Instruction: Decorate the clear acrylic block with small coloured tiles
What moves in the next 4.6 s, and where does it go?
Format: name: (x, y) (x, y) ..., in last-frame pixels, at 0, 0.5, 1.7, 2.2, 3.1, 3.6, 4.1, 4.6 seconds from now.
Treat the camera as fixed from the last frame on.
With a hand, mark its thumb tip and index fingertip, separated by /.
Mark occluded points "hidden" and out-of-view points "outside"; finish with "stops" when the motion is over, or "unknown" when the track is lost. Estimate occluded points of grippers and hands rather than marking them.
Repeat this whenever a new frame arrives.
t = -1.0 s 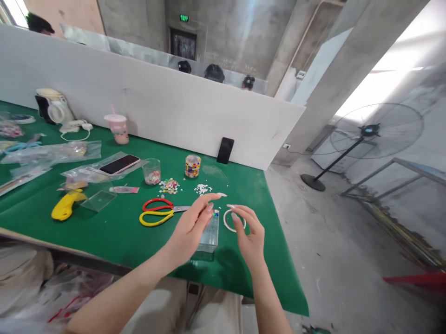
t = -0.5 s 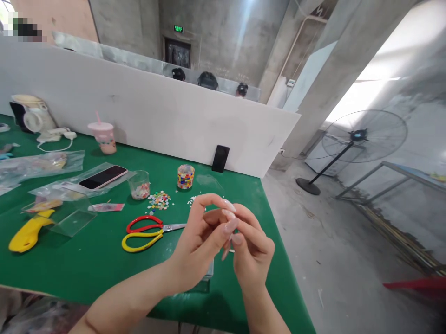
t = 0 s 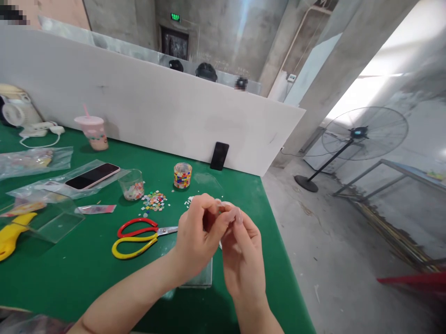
left hand: (226, 210)/(217, 215) (231, 229)/(238, 233) (229, 222)/(228, 229) (230, 220)/(229, 239) (231, 227)/(223, 244) (235, 221)/(226, 244) (239, 287)/(228, 273) (240, 262)/(225, 281)
right hand: (236, 213)/(224, 207) (245, 216)/(234, 211) (243, 210)/(223, 209) (230, 225)/(221, 218) (234, 248)/(216, 227) (229, 235)/(224, 228) (242, 264)/(233, 264) (238, 254)/(230, 259)

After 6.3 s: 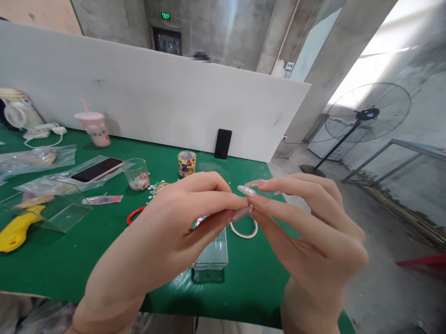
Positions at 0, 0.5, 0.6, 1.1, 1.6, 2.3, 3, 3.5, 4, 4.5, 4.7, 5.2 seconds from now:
small pale square tile: (250, 207) (247, 210) (246, 210) (239, 182) (261, 195) (259, 198) (251, 208) (242, 205) (239, 203) hidden hidden hidden
left hand: (238, 208)/(250, 219) (236, 211)/(241, 226) (234, 211)/(240, 225) (226, 195)/(235, 193) (247, 209)/(250, 202) (235, 210)/(250, 199) (218, 212)/(230, 234) (212, 213)/(224, 228) (210, 212)/(226, 219) (213, 217)/(231, 209) (213, 218)/(232, 208) (210, 212)/(227, 214)
right hand: (265, 198)/(245, 202) (261, 202)/(245, 201) (257, 203)/(243, 201) (268, 201)/(245, 216) (263, 191)/(262, 231) (264, 190)/(260, 234) (254, 193)/(265, 238) (244, 194)/(256, 230) (238, 194)/(251, 227) (238, 195)/(254, 225) (239, 195)/(253, 225) (238, 196)/(248, 226)

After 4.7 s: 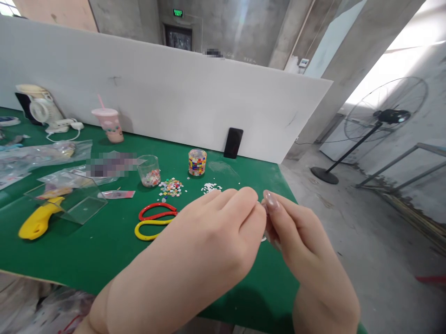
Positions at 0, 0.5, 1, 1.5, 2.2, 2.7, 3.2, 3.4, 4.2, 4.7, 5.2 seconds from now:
left hand: (237, 223)/(256, 213) (233, 216)/(249, 219) (227, 214)/(241, 217) (230, 212)/(240, 222) (228, 207)/(236, 226) (220, 215)/(231, 219) (215, 213)/(227, 228) (223, 212)/(237, 228) (225, 214)/(233, 228) (224, 215)/(229, 228) (220, 209)/(235, 227)
right hand: (265, 200)/(279, 233) (262, 200)/(272, 233) (265, 189)/(265, 232) (263, 189)/(268, 226) (259, 194)/(256, 228) (252, 190)/(263, 226) (246, 186)/(262, 231) (251, 188)/(269, 234) (254, 191)/(272, 238) (263, 192)/(271, 240) (257, 196)/(269, 239)

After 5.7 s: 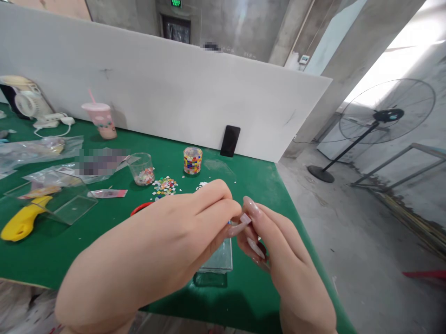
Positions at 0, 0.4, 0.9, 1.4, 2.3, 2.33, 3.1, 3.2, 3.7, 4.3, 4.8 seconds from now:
left hand: (221, 219)/(220, 236) (209, 220)/(215, 242) (211, 225)/(231, 234) (205, 223)/(228, 234) (213, 218)/(222, 225) (214, 217)/(222, 224) (225, 220)/(220, 233) (221, 214)/(220, 225) (203, 179)/(200, 185) (213, 175)/(214, 180) (203, 181)/(202, 182)
right hand: (247, 201)/(260, 249) (247, 199)/(256, 246) (250, 201)/(256, 244) (247, 200)/(256, 245) (243, 200)/(247, 227) (243, 200)/(247, 227) (248, 203)/(252, 236) (253, 204)/(257, 239) (237, 192)/(249, 225) (214, 209)/(220, 219) (212, 228)/(219, 230)

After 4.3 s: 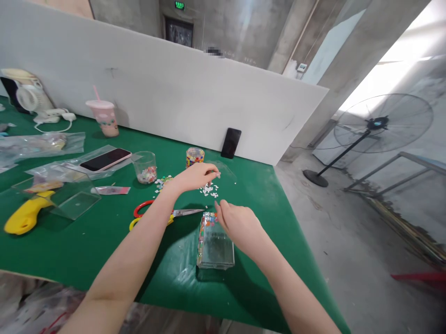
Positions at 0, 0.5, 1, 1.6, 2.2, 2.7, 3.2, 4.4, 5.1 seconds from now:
left hand: (217, 175)/(217, 179) (205, 180)/(205, 182) unknown
right hand: (218, 206)/(223, 216) (215, 225)/(221, 227) (218, 236)/(227, 206) (233, 197)/(214, 214) (243, 197)/(218, 214) (240, 198)/(217, 215) (238, 199)/(217, 215) stops

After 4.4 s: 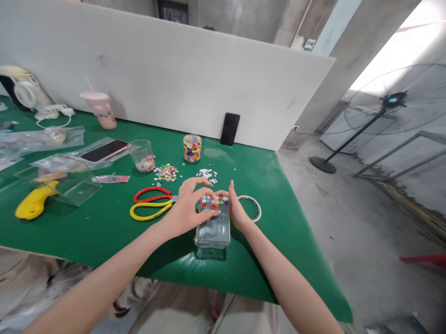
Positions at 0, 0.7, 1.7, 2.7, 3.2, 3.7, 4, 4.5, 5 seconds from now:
clear acrylic block with coloured tiles: (213, 224) (213, 224) (213, 224) (213, 224) (213, 224) (215, 225) (214, 232) stops
left hand: (215, 210)/(214, 203) (212, 203)/(211, 205) (216, 206)/(212, 204) (212, 205)/(208, 198) (210, 190)/(212, 180) (221, 203)/(223, 189) (214, 206)/(221, 189) (223, 222)/(222, 195) (225, 222)/(226, 194)

